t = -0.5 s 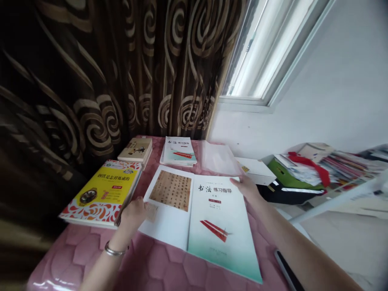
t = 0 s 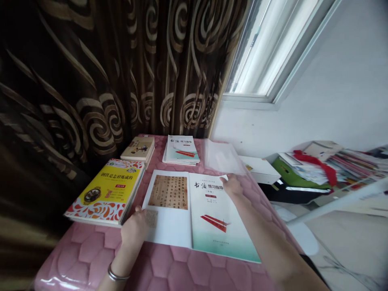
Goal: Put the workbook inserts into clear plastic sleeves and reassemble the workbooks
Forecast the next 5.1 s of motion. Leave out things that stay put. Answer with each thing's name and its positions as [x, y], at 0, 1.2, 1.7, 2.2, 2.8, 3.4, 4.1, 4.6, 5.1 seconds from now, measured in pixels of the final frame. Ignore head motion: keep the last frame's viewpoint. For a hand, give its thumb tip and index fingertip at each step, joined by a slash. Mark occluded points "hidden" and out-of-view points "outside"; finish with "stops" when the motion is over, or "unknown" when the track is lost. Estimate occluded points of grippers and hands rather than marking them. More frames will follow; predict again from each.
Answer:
white and teal calligraphy workbook: [195, 211] [200, 212] [215, 207] [215, 213] [213, 212] [203, 210] [189, 208] [188, 207] [186, 207]
left hand: [142, 211]/[139, 213] [156, 186]/[156, 187] [216, 198]/[214, 183] [232, 227]/[225, 206] [204, 199]/[197, 186] [178, 198]/[183, 189] [198, 212]/[192, 196] [186, 214]/[186, 197] [187, 215]/[184, 198]
right hand: [223, 178]/[227, 176] [175, 199]/[178, 189] [200, 195]/[194, 182] unknown

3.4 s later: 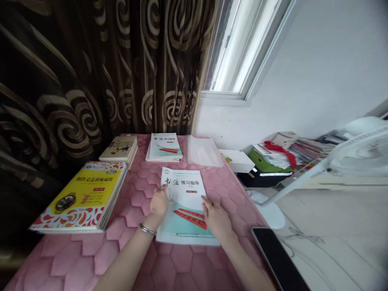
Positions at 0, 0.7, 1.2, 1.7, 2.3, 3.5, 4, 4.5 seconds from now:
white and teal calligraphy workbook: [185, 204] [172, 203] [171, 202] [169, 203] [169, 203] [170, 203] [171, 199] [171, 192]
left hand: [162, 195]/[166, 186] [180, 206]/[175, 191] [169, 209]/[169, 193] [170, 210]/[168, 194] [166, 208]/[166, 193] [170, 229]/[168, 208] [171, 218]/[168, 203] [140, 170]/[149, 174]
right hand: [205, 204]/[202, 197] [193, 201]/[190, 193] [187, 175]/[186, 171] [167, 179]/[171, 171] [183, 225]/[186, 209] [189, 203]/[189, 201] [183, 191]/[181, 186] [188, 217]/[174, 212]

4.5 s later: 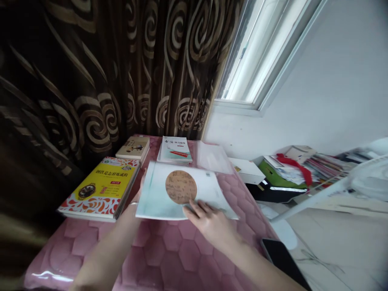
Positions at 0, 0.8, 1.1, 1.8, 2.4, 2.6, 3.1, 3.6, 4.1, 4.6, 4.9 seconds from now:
white and teal calligraphy workbook: [184, 191] [184, 213] stops
clear plastic sleeve: [184, 204] [184, 230] [182, 231] [182, 231] [182, 231] [182, 231] [182, 230] [182, 196] [180, 155] [180, 162] [179, 169]
left hand: [154, 168]/[162, 173] [180, 201]/[184, 191] [178, 204]/[179, 190] [165, 198]/[166, 186] [163, 215]/[169, 205] [155, 246]/[164, 224] [152, 229]/[157, 229] [151, 220]/[145, 200] [154, 223]/[152, 201] stops
right hand: [199, 216]/[185, 211] [197, 240]/[185, 231] [198, 245]/[189, 235] [174, 206]/[173, 194] [204, 203]/[205, 193] [209, 214]/[205, 206] [221, 244]/[213, 235] [219, 192]/[216, 195] [202, 155]/[201, 156] [199, 159]/[201, 156] [208, 188]/[203, 184]

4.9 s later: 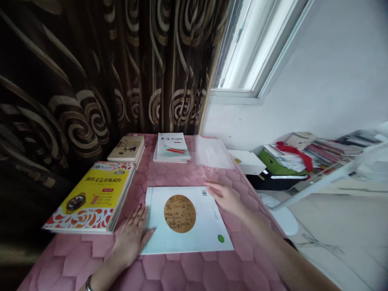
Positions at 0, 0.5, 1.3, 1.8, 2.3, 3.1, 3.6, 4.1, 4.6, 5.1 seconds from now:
left hand: [151, 231]/[148, 208] [151, 231]/[152, 216] [152, 257]/[159, 242] [147, 247]/[157, 243] [149, 210]/[147, 208] [152, 191]/[149, 196] [150, 179]/[149, 177] [158, 163]/[155, 163] [154, 173]/[153, 175] [153, 187]/[154, 175]
right hand: [208, 189]/[202, 184] [223, 246]/[212, 236] [229, 260]/[216, 251] [228, 259]/[218, 252] [225, 216]/[220, 217] [169, 193]/[166, 184] [163, 206]/[163, 193] [161, 207]/[162, 192] [163, 206]/[162, 191] [159, 206]/[161, 192]

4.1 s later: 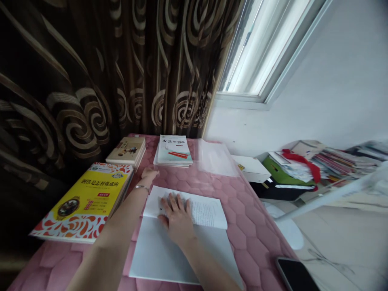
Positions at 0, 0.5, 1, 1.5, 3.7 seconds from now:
left hand: [158, 167]/[155, 166] [153, 178]/[152, 179] [152, 194]/[153, 180] [153, 196]/[154, 183] unknown
right hand: [159, 215]/[161, 199] [162, 215]/[161, 197] [157, 215]/[160, 199] [154, 220]/[156, 202] [154, 225]/[159, 206]

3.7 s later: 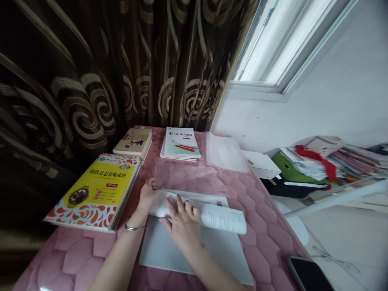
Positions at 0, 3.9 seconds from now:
white and teal calligraphy workbook: [193, 229] [193, 221]
right hand: [162, 217]/[167, 198] [223, 190]/[224, 193]

